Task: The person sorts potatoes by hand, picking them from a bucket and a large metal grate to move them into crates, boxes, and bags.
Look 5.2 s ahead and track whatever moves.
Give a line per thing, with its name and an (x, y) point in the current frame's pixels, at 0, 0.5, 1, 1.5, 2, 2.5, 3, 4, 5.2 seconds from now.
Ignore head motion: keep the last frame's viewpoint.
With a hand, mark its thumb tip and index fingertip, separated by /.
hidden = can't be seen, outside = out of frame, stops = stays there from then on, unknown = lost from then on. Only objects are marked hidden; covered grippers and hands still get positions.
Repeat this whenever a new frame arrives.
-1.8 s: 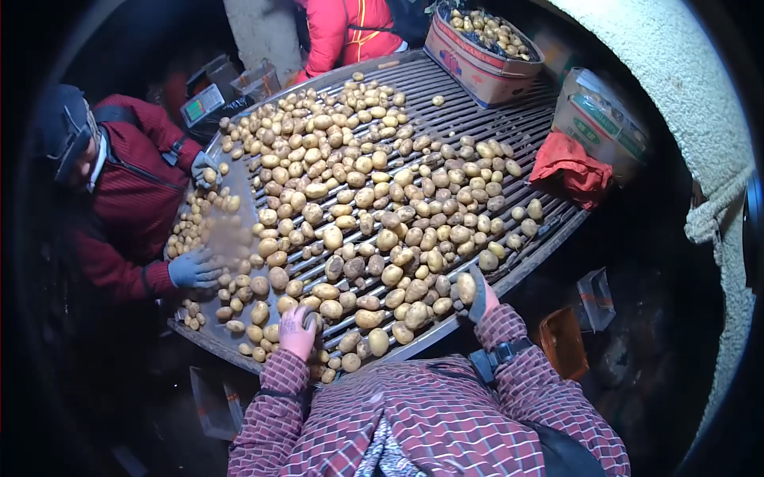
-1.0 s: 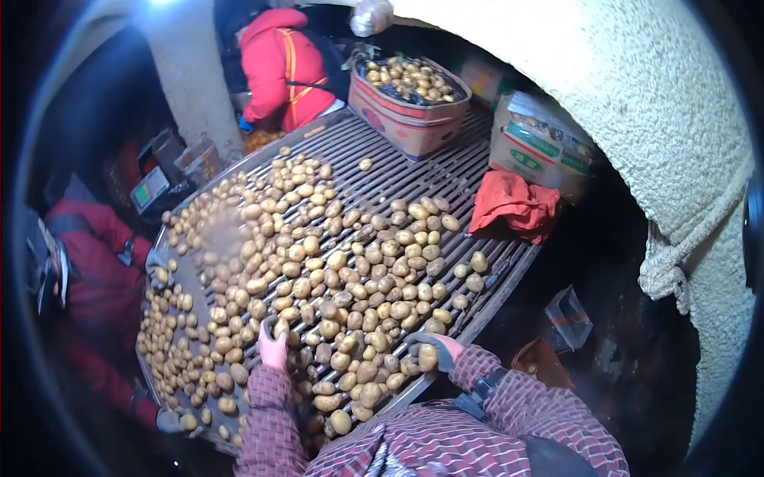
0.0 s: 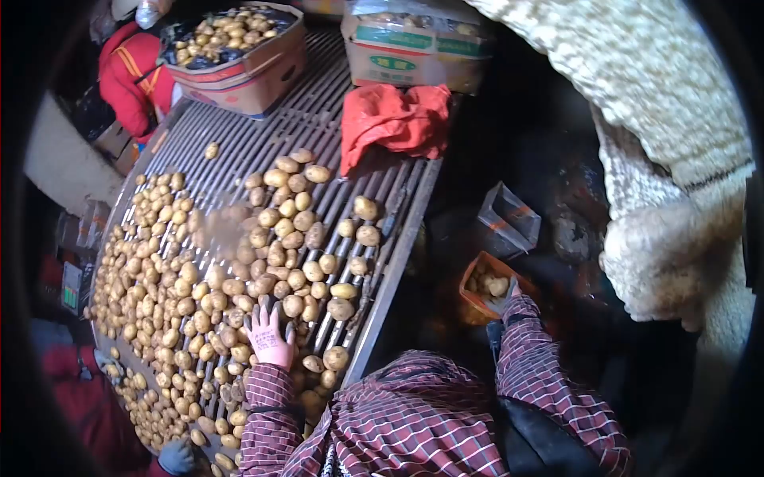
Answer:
round yellow potato: (366, 207) (364, 205) (485, 280) hidden hidden hidden hidden hidden hidden
handful of brown potatoes: hidden hidden hidden hidden hidden (234, 390) (285, 369) (283, 381) (285, 377)
left hand: (291, 328)/(276, 305) (257, 359)/(239, 340) (257, 357)/(237, 339) (255, 358)/(236, 343) (244, 388)/(216, 382) (238, 389)/(217, 382) (250, 369)/(270, 348) (273, 379)/(273, 354) (269, 378)/(277, 363)
right hand: (505, 278)/(496, 282) (352, 218)/(358, 194) (484, 271)/(486, 270) (341, 230)/(335, 205) (299, 265)/(292, 248) (311, 253)/(307, 252) (264, 301)/(256, 286) (258, 319)/(250, 301) (274, 272)/(260, 265)

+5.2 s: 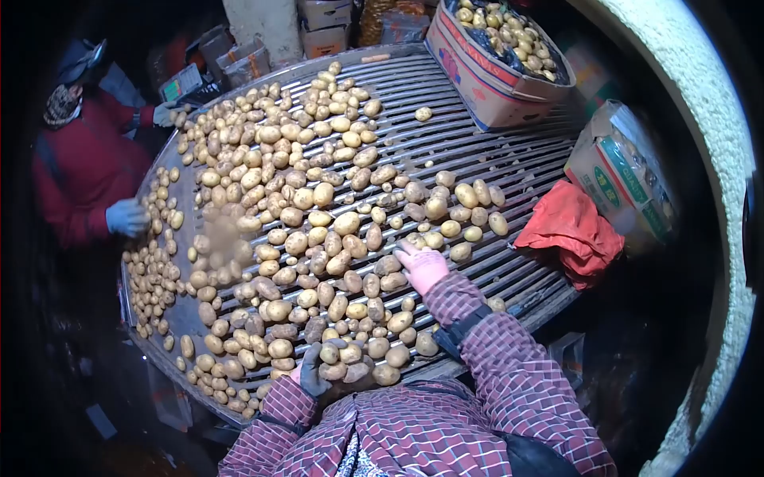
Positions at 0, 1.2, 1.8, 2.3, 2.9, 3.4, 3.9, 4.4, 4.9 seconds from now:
handful of brown potatoes: (341, 361) (333, 359) (330, 339) (318, 327) (294, 350) (250, 381) (143, 427) hidden hidden
left hand: (328, 352)/(343, 343) (363, 365)/(342, 319) (320, 336)/(333, 317) (330, 336)/(328, 304) (279, 345)/(289, 322) (228, 383)/(241, 368) (135, 428)/(137, 413) (154, 383)/(158, 370) (217, 294)/(216, 273)
right hand: (406, 270)/(399, 253) (325, 352)/(303, 327) (342, 196)/(352, 171) (328, 192)/(323, 179) (329, 221)/(335, 200) (252, 350)/(248, 337) (126, 407)/(128, 400) (260, 343)/(260, 318) (329, 363)/(327, 335)

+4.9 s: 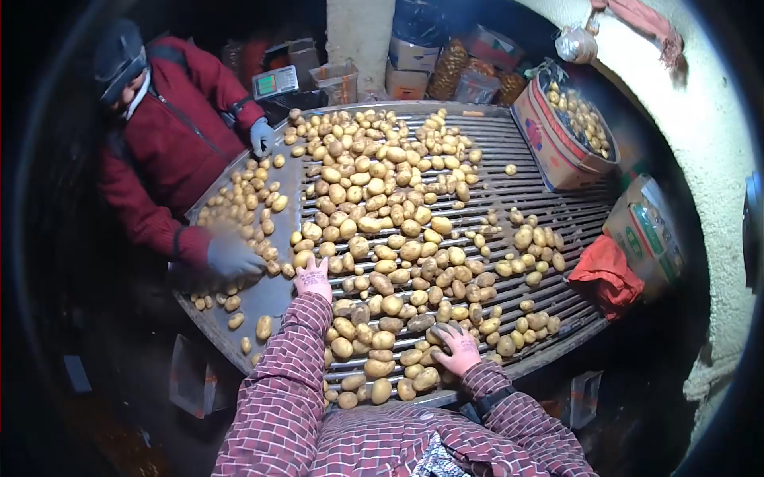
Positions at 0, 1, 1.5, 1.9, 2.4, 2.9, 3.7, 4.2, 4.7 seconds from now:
small yellow potato: hidden hidden hidden (318, 364) (182, 368) hidden hidden hidden hidden
pair of large potatoes: hidden hidden hidden hidden hidden hidden (345, 317) (413, 347) (406, 346)
left hand: (322, 281)/(325, 261) (327, 304)/(327, 283) (332, 363)/(329, 345) (334, 365)/(315, 337) (173, 370)/(189, 367) (308, 266)/(294, 243) (338, 319)/(348, 305) (408, 352)/(414, 332) (399, 323)/(413, 321)
right hand: (435, 354)/(436, 329) (411, 326)/(406, 317) (385, 258)/(383, 247) (329, 362)/(324, 349) (417, 349)/(416, 341) (442, 365)/(447, 355) (391, 337)/(402, 313) (428, 332)/(421, 329) (529, 243)/(541, 234)

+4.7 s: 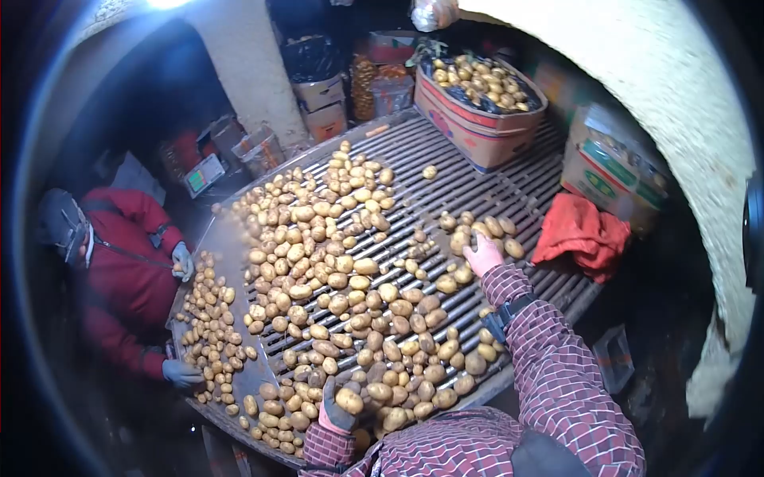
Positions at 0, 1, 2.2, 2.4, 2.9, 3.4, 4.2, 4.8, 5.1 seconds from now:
pair of large potatoes: (349, 401) (288, 308) (264, 365) (271, 369) (263, 444) outside (265, 470) outside (258, 448)
oblong tan potato: hidden hidden (262, 274) (267, 301) (259, 420) outside (259, 431) (185, 469) hidden
round yellow potato: hidden hidden hidden hidden (315, 380) (195, 455) hidden hidden hidden
left hand: (332, 382)/(351, 375) (276, 300)/(291, 288) (246, 361)/(264, 342) (251, 359)/(271, 343) (236, 441)/(256, 421) outside (240, 467)/(256, 449) outside/(237, 476) (234, 453)/(239, 436)
right hand: (462, 249)/(475, 232) (289, 239)/(290, 222) (267, 283)/(263, 280) (273, 311)/(260, 293) (315, 389)/(301, 379) (213, 454)/(210, 450) (255, 426)/(249, 420) (235, 460)/(217, 454) (251, 440)/(249, 428)

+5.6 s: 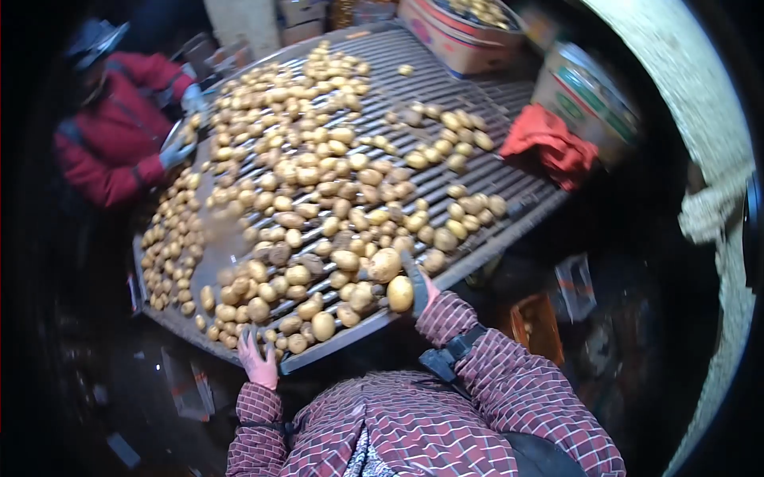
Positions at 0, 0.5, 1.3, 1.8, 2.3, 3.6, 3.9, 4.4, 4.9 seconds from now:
pair of large potatoes: (392, 279) (523, 387) hidden hidden hidden hidden hidden hidden hidden
large pale potato: (322, 326) (322, 326) (322, 326) (313, 310) (331, 300) hidden hidden hidden hidden
left hand: (270, 346)/(255, 330) (269, 350)/(259, 334) (265, 342)/(244, 327) (259, 345)/(244, 329) (260, 346)/(248, 331) (272, 341)/(237, 326) (277, 283)/(246, 269) (235, 276)/(229, 261) (242, 316)/(231, 299)
right hand: (406, 252)/(375, 261) (529, 397)/(510, 367) (534, 320)/(524, 314) (318, 331)/(320, 317) (342, 312)/(321, 286) (355, 319)/(335, 281) (309, 285)/(292, 257) (355, 247)/(361, 206) (374, 309)/(376, 268)

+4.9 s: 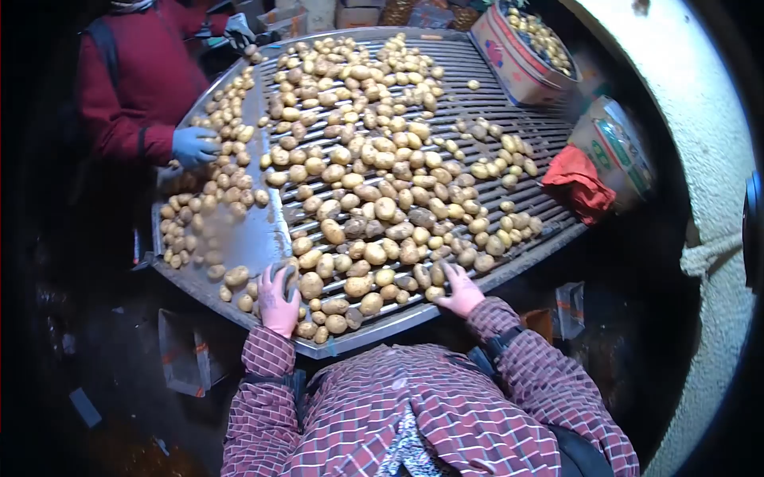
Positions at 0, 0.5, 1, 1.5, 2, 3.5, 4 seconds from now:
large golden potato: (438, 275) (437, 266) (467, 252) (456, 261) (454, 269) (547, 335) hidden
left hand: (298, 290)/(289, 270) (314, 294)/(311, 273) (377, 288)/(377, 273) (393, 290)/(378, 270) (245, 352)/(235, 346) (338, 273)/(330, 248) (343, 278)/(338, 260)
right hand: (435, 298)/(442, 261) (439, 277)/(432, 252) (475, 251)/(458, 239) (454, 244)/(443, 255) (457, 281)/(442, 265) (552, 334)/(542, 331) (494, 248)/(490, 239)

